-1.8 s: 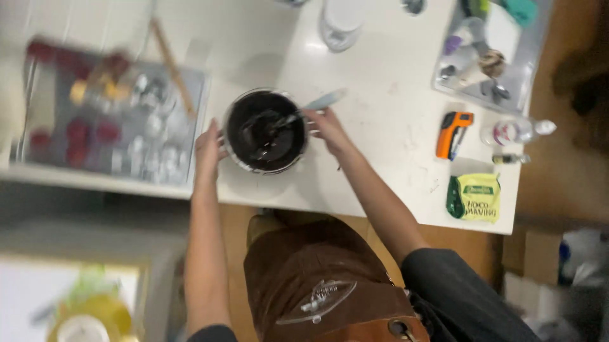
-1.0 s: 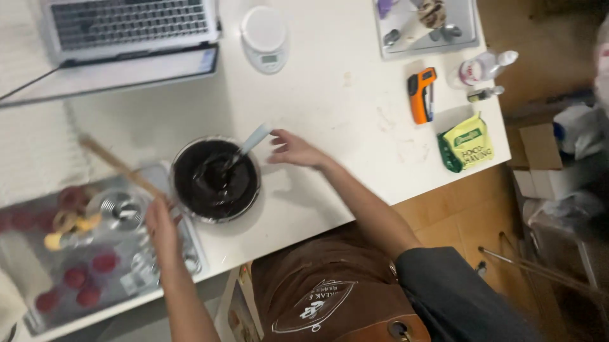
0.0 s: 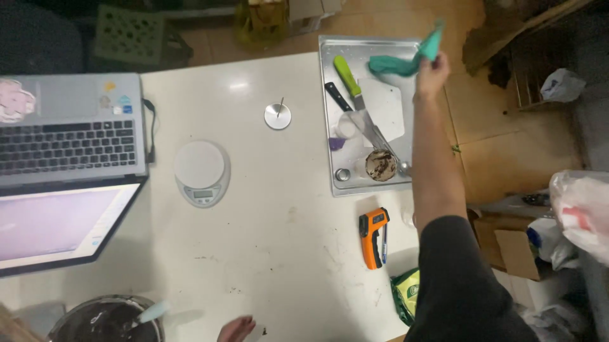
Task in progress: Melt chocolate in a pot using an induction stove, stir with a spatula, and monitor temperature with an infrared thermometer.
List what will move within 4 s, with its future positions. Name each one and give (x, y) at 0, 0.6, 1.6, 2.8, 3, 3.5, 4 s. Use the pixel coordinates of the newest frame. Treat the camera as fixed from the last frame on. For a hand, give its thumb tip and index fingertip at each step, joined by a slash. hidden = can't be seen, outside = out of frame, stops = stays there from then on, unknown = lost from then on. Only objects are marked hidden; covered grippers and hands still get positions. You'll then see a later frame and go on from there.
teal cloth: (411, 59) outside outside outside outside outside outside
left hand: (242, 324)/(242, 313) outside outside outside outside outside outside
right hand: (424, 55)/(427, 51) outside/(382, 331) outside outside outside outside outside

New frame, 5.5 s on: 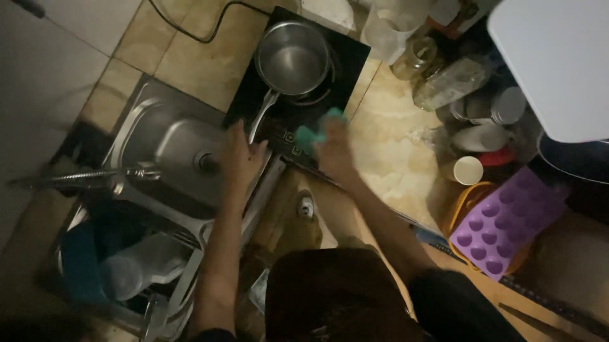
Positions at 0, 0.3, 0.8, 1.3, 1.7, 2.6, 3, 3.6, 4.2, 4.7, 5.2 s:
teal cloth: (316, 133) (272, 116) (326, 113) (325, 209) (419, 299) outside outside outside outside outside outside
steel saucepan with long handle: (292, 59) (289, 53) (286, 55) (289, 59) (294, 82) outside outside outside outside outside outside
left hand: (264, 142)/(242, 123) (250, 129)/(244, 107) (247, 129)/(239, 108) (259, 130)/(242, 116) (274, 148)/(257, 147) outside outside outside outside outside outside
right hand: (312, 141)/(326, 117) (255, 141)/(260, 125) (317, 130)/(321, 106) (331, 205)/(329, 200) (431, 286)/(414, 292) outside outside outside outside outside outside

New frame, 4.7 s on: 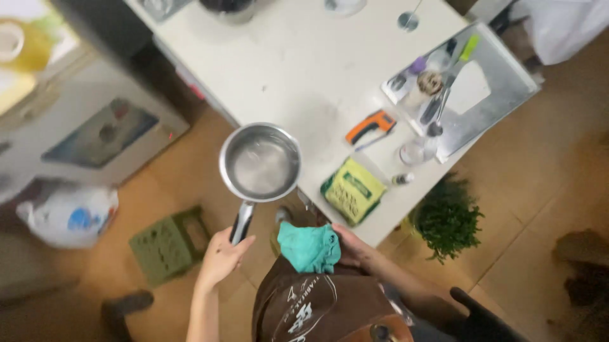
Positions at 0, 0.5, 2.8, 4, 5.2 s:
teal cloth: (309, 247) (318, 196) (312, 89) (298, 70) (184, 37)
steel saucepan with long handle: (260, 162) (352, 18) outside stops
left hand: (253, 242)/(246, 247) (318, 81)/(308, 83) outside outside/(139, 15) (121, 38)/(129, 45)
right hand: (333, 228)/(316, 236) (343, 202)/(337, 198) (296, 105)/(312, 92) (287, 84)/(293, 78) (184, 64)/(184, 41)

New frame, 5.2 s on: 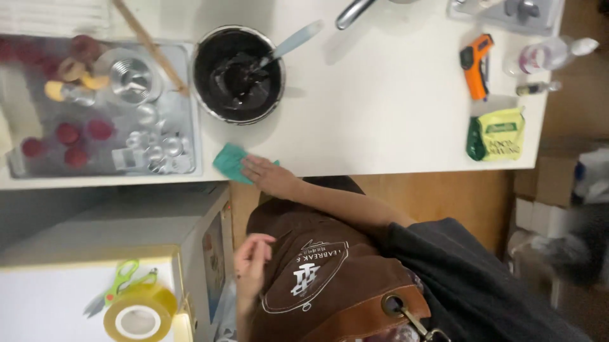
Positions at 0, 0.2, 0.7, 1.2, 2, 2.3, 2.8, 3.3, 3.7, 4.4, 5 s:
teal cloth: (236, 163) (271, 208) (355, 144) (335, 65) (319, 40) stops
orange infrared thermometer: (477, 65) (477, 65) (477, 65) (477, 65) (477, 65) (476, 56) (282, 120) (245, 120) (247, 117) (241, 116) (240, 115)
left hand: (263, 244)/(273, 241) (266, 206)/(251, 189) (350, 142)/(333, 134) (331, 57)/(319, 52) (296, 162)/(296, 152) (253, 200)/(254, 196) (286, 312)/(284, 272) (280, 316)/(283, 264) stops
right hand: (260, 182)/(240, 167) (270, 202)/(258, 195) (367, 144)/(364, 123) (399, 214)/(394, 216) (422, 191)/(423, 194) (462, 79)/(486, 64) (292, 148)/(288, 134) (265, 144)/(265, 135) (266, 138)/(266, 133) stops

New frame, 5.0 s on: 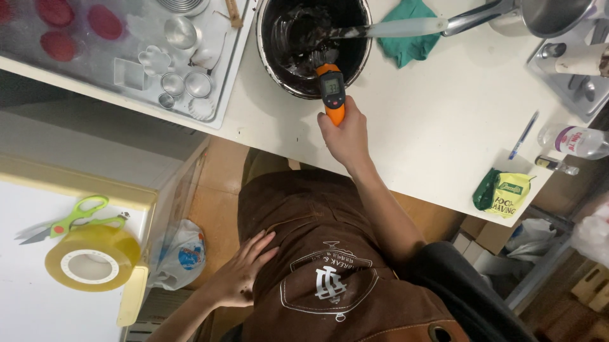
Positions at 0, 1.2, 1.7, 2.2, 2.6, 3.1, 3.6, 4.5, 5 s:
steel pot of melted chocolate: (314, 42) (314, 42) (314, 42) (314, 42) (314, 42) (315, 38) (319, 33) (335, 56) (339, 58)
spatula with pale blue handle: (367, 31) (367, 31) (367, 31) (367, 31) (367, 31) (368, 41) (376, 19) (374, 29) (378, 61)
orange infrared thermometer: (331, 91) (332, 91) (369, 117) (387, 5) (396, 6) stops
left hand: (253, 296)/(277, 250) (254, 299)/(276, 250) (250, 293)/(274, 252) (250, 302)/(272, 254) (221, 250)/(258, 235) (256, 8)/(265, 4) (264, 17)/(269, 6) (295, 37)/(302, 31) (300, 41)/(306, 35)
right hand: (324, 117)/(328, 111) (324, 117)/(327, 113) (361, 136)/(372, 118) (374, 33)/(400, 2) (388, 59)/(398, 28) (394, 44)/(390, 33) (410, 20)/(414, 21) (407, 17)/(399, 14) (405, 52)/(406, 47)

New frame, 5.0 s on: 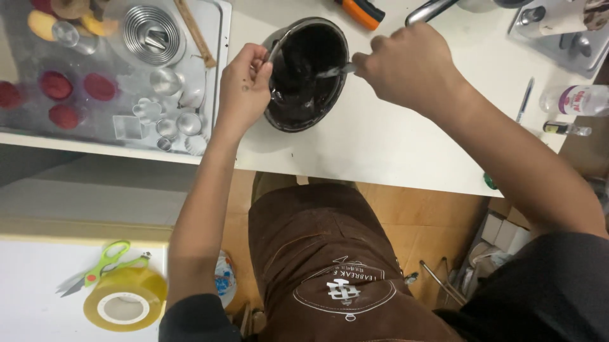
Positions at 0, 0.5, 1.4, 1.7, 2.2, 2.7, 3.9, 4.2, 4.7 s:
steel pot of melted chocolate: (305, 75) (302, 72) (302, 71) (301, 63) (291, 65) (288, 60) stops
spatula with pale blue handle: (343, 69) (362, 51) (369, 54) (358, 97) (345, 88) (366, 102) (383, 95) (393, 73) (376, 18)
left hand: (268, 67)/(271, 61) (263, 67)/(264, 60) (269, 71)/(269, 66) (270, 76)/(268, 72) (245, 73)/(247, 66) (243, 69)/(241, 63) (250, 63)/(248, 59) (247, 52)/(246, 45) (249, 40)/(251, 28)
right hand: (365, 56)/(366, 51) (388, 39)/(378, 27) (404, 60)/(389, 44) (381, 108)/(377, 106) (378, 108)/(368, 91) (403, 115)/(384, 99) (421, 110)/(420, 106) (440, 83)/(439, 70) (451, 27)/outside

